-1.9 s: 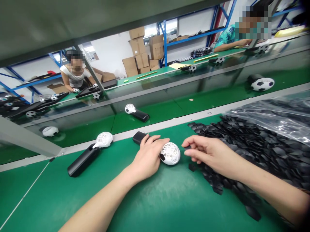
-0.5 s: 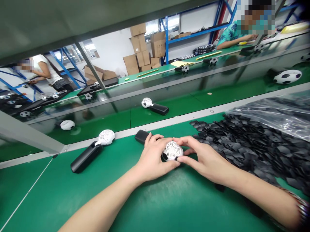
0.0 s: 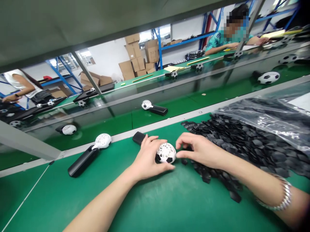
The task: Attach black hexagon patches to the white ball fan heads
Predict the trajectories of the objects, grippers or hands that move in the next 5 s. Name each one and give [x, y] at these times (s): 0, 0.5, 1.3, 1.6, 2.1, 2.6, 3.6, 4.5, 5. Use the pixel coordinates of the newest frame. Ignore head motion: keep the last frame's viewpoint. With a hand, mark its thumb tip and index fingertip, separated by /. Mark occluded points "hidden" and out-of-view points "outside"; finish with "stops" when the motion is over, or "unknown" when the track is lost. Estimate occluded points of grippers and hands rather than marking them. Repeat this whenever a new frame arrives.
soccer ball fan with black handle: [159, 150] [162, 147] [161, 147] [162, 149] [162, 149] [158, 141] [166, 147] [168, 135] [154, 110]
black plastic patch: [169, 160] [161, 162] [158, 161] [160, 162] hidden hidden hidden hidden hidden
black plastic patch: hidden [180, 153] [171, 159] [169, 163] [169, 163] [158, 153] [157, 158] hidden hidden
black plastic patch: hidden hidden hidden hidden hidden [186, 148] [170, 157] hidden hidden
left hand: [174, 169]/[168, 143] [169, 170]/[173, 146] [166, 169]/[173, 148] [176, 171]/[175, 150] [173, 167]/[173, 145] [160, 157]/[162, 140] [165, 166]/[169, 142] [164, 145]/[164, 134] [153, 122]/[146, 110]
right hand: [176, 156]/[177, 152] [181, 158]/[180, 161] [177, 156]/[170, 161] [173, 161]/[171, 166] [169, 159]/[165, 146] [187, 146]/[187, 147] [174, 156]/[172, 159] [179, 137]/[182, 140] [190, 131]/[186, 130]

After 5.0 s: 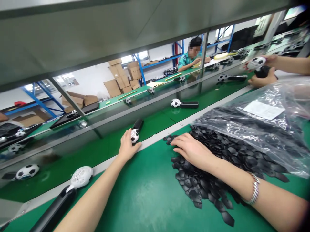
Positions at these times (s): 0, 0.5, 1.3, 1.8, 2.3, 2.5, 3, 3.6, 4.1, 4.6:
soccer ball fan with black handle: [136, 133] [171, 115] stops
soccer ball fan with black handle: [65, 197] [66, 196] [139, 177] [143, 179] [142, 179] [143, 179] [144, 178] [143, 175] [142, 173] [142, 172]
black plastic patch: hidden hidden [166, 146] [161, 178] [159, 180] [159, 180] [158, 176] [153, 180] [151, 179] [149, 179]
left hand: [139, 143]/[131, 131] [91, 181]/[81, 165] [151, 181]/[147, 157] [160, 187]/[153, 156] [161, 184]/[154, 158] [160, 184]/[154, 158] [159, 180]/[155, 159] [142, 178]/[157, 158] stops

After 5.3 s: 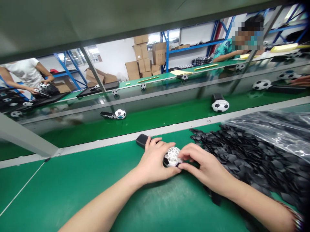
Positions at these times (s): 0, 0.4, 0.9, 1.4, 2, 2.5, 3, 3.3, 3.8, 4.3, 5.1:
soccer ball fan with black handle: [165, 153] [163, 154] [164, 154] [170, 153] [173, 155] [172, 154] [172, 154] [172, 153] [171, 153] [169, 150] [179, 154]
black plastic patch: [178, 165] [177, 164] [177, 165] [172, 167] [167, 169] [169, 168] [170, 168] [170, 167] [168, 166] [167, 163] hidden
black plastic patch: hidden hidden hidden hidden [191, 161] [190, 160] [183, 168] [182, 167] [180, 166] [178, 163] [165, 164]
left hand: [182, 172]/[177, 145] [179, 169]/[179, 148] [182, 173]/[176, 147] [183, 178]/[183, 151] [173, 177]/[186, 157] [176, 175]/[186, 155] [184, 177]/[186, 155] [184, 172]/[188, 156] [179, 171]/[186, 155] [181, 169]/[177, 145] [171, 172]/[181, 150]
right hand: [182, 162]/[178, 160] [179, 160]/[174, 148] [191, 131]/[193, 131] [198, 143]/[196, 145] [191, 161]/[187, 163] [193, 158]/[190, 163] [186, 167]/[187, 171] [185, 165]/[187, 169] [191, 152]/[193, 155] [190, 161]/[189, 160] [186, 164]/[177, 168]

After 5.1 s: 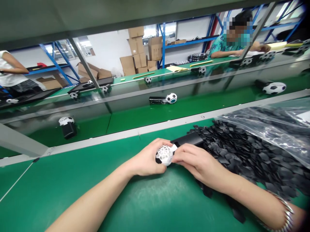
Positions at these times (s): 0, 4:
soccer ball fan with black handle: [173, 150] [165, 109]

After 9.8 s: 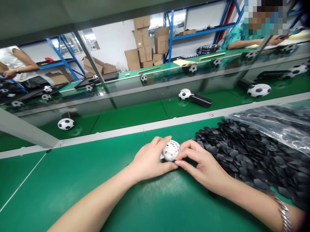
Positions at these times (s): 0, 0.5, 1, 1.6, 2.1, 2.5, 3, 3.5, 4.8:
soccer ball fan with black handle: [161, 157] [163, 156] [164, 152] [164, 150] [164, 150] [164, 151] [164, 149] [163, 148] [171, 153]
black plastic patch: [174, 161] [174, 160] [167, 161] [166, 160] [166, 160] [166, 161] [167, 161] hidden hidden
black plastic patch: hidden hidden hidden hidden [184, 160] [180, 162] [179, 160] [170, 162] [169, 168]
left hand: [177, 167]/[173, 137] [174, 163]/[175, 141] [158, 155]/[177, 142] [159, 153]/[175, 141] [164, 161]/[175, 140] [184, 170]/[175, 142] [180, 165]/[177, 146] [174, 166]/[174, 143] [181, 178]/[186, 153]
right hand: [179, 160]/[178, 162] [178, 157]/[176, 144] [190, 150]/[187, 147] [194, 148]/[189, 147] [188, 160]/[184, 162] [184, 160]/[184, 164] [181, 158]/[176, 146] [199, 150]/[196, 150] [187, 166]/[185, 171]

